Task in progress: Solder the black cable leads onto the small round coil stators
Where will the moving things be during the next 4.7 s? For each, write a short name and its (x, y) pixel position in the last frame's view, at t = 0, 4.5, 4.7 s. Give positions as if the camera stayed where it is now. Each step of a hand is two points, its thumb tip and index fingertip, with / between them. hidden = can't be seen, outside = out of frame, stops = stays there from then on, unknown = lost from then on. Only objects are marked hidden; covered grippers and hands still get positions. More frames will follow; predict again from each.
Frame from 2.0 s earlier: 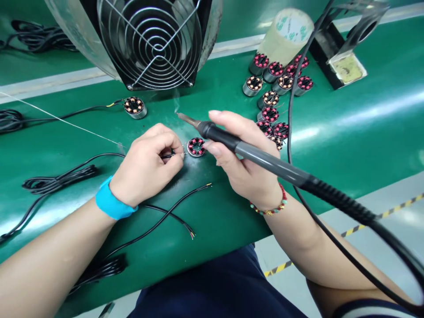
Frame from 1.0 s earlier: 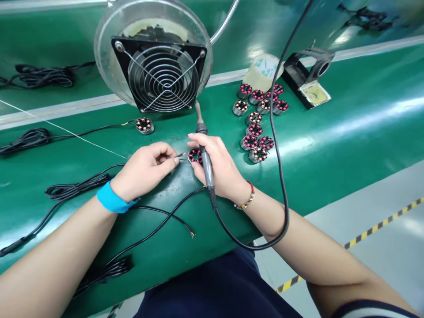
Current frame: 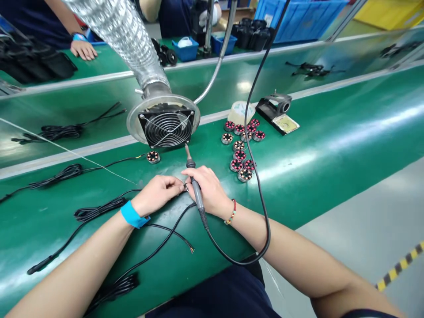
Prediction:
soldering iron: (195, 185) (214, 162) (218, 174)
thin silver solder wire: (93, 163) outside outside
pink coil stator: (187, 186) (58, 121) (58, 121)
bundled black cable: hidden outside (31, 151)
left hand: (185, 185)/(182, 194) outside outside/(6, 161)
right hand: (188, 183)/(179, 175) (207, 157)/(199, 149) (207, 162)/(198, 155)

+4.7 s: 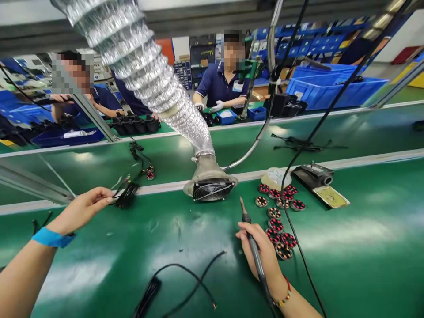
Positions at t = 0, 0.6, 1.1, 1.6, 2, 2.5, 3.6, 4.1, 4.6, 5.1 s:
soldering iron: (254, 249) (269, 253) (267, 252) (264, 252) (269, 254) (322, 270) (249, 268) (268, 252) (243, 245) (236, 253)
thin silver solder wire: (60, 179) (137, 179) (93, 217) (80, 245) (120, 222) (145, 218) (141, 216) (150, 215) (149, 218) (160, 219)
copper coil stator: (284, 251) (284, 251) (284, 251) (284, 251) (284, 251) (284, 251) hidden (243, 243) (230, 237) (223, 246)
bundled black cable: (148, 297) (148, 297) (148, 297) outside (158, 300) (165, 297) stops
bundled black cable: (126, 193) (165, 221) (152, 249) (151, 250) (151, 250) (146, 247) (154, 241) (156, 246) (155, 245) (161, 244)
left hand: (113, 197)/(112, 198) (199, 237)/(200, 229) (146, 256)/(150, 242) outside/(150, 307) (171, 292)/(171, 284) (198, 252)/(194, 257) (189, 252)/(185, 259) (220, 238)/(212, 246) (217, 255)/(215, 261) (222, 243)/(214, 246)
right hand: (243, 231)/(236, 223) (256, 236)/(251, 227) (252, 236)/(248, 226) (249, 237)/(245, 227) (254, 237)/(250, 226) (293, 244)/(289, 231) (231, 255)/(227, 243) (252, 245)/(245, 229) (230, 244)/(228, 223) (225, 253)/(220, 234)

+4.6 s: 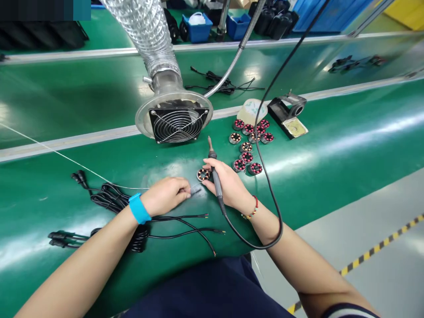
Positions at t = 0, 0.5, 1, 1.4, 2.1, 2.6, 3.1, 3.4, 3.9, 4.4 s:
soldering iron: (217, 179) (209, 187) (208, 189) (210, 188) (214, 182) (213, 183) (211, 183) (215, 182) (223, 180) (223, 183)
thin silver solder wire: (89, 170) (106, 168) (115, 166) (123, 162) (118, 167) (121, 159) (116, 171) (111, 175) (114, 175) (118, 166)
copper coil stator: (204, 175) (197, 184) (196, 184) (200, 181) (202, 175) (201, 177) (200, 178) (205, 173) stops
bundled black cable: (111, 198) (117, 195) (118, 193) (124, 194) (123, 194) (122, 195) (122, 195) (120, 194) (122, 193) (125, 192)
left hand: (190, 193)/(189, 198) (195, 181)/(187, 185) (192, 178)/(187, 184) (197, 179)/(199, 181) (188, 172)/(190, 172) (193, 179)/(192, 181) (193, 175)/(189, 182) (194, 183)/(189, 184) (195, 184)/(188, 186) (195, 187)/(189, 188)
right hand: (204, 181)/(201, 161) (199, 190)/(193, 173) (197, 191)/(192, 173) (199, 187)/(194, 170) (200, 182)/(201, 164) (199, 183)/(199, 165) (198, 184)/(197, 167) (205, 180)/(202, 163) (209, 178)/(208, 162) (204, 183)/(207, 164)

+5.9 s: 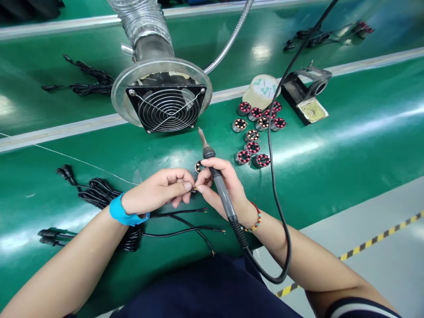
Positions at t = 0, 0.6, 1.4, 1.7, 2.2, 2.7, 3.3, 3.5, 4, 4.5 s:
soldering iron: (219, 183) (218, 177) (216, 184) (214, 180) (244, 186) (240, 186) (238, 189) (238, 191) (235, 178) (204, 171)
thin silver solder wire: (89, 165) (79, 168) (87, 170) (85, 170) (94, 172) (97, 174) (95, 174) (96, 174) (87, 174) (81, 176)
left hand: (197, 185)/(191, 193) (182, 174)/(182, 177) (184, 170)/(182, 177) stops
right hand: (197, 187)/(201, 166) (205, 174)/(201, 153) (198, 178)/(198, 160) (203, 173)/(195, 155) (215, 182)/(211, 174) (212, 182)/(209, 174) (212, 184)/(207, 174) (212, 186)/(208, 179) (213, 168)/(207, 152) (191, 168)/(186, 152)

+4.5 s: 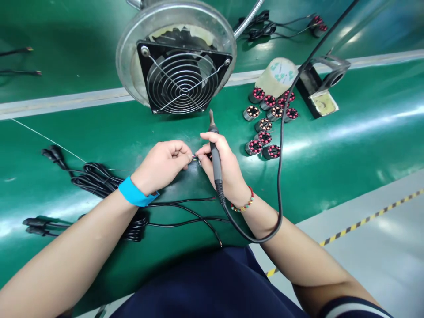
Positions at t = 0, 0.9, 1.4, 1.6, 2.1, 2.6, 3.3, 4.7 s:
soldering iron: (216, 159) (221, 163) (218, 164) (216, 162) (268, 193) (263, 201) (262, 195) (222, 168)
thin silver solder wire: (76, 156) (93, 138) (93, 143) (97, 144) (104, 145) (121, 150) (123, 152) (105, 153)
bundled black cable: (97, 180) (100, 180) (102, 180) (103, 180) (106, 178) (119, 176) (119, 176) (107, 179)
right hand: (202, 156)/(198, 136) (201, 159)/(205, 137) (205, 162)/(199, 140) (202, 157)/(196, 138) (238, 179)/(246, 166) (228, 188)/(238, 181) (229, 181)/(235, 167) (206, 159)/(202, 137)

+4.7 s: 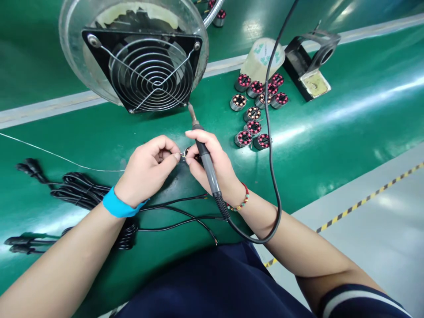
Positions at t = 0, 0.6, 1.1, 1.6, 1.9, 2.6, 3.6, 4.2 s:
soldering iron: (207, 165) (211, 165) (249, 203) (244, 204) (244, 205) (208, 165) (247, 201) (249, 201)
thin silver solder wire: (73, 163) (75, 152) (87, 154) (95, 156) (94, 157) (80, 155) (80, 156) (90, 160)
bundled black cable: (78, 191) (79, 189) (85, 187) (89, 186) (88, 187) (82, 190) (82, 190) (88, 188)
left hand: (176, 155)/(178, 157) (176, 158)/(178, 164) (179, 159)/(180, 166) (178, 160)/(180, 165) stops
right hand: (191, 157)/(183, 135) (195, 154)/(186, 136) (214, 189)/(216, 176) (209, 190)/(211, 179) (209, 190)/(210, 178) (194, 160)/(182, 139) (216, 182)/(212, 169) (216, 187)/(215, 175)

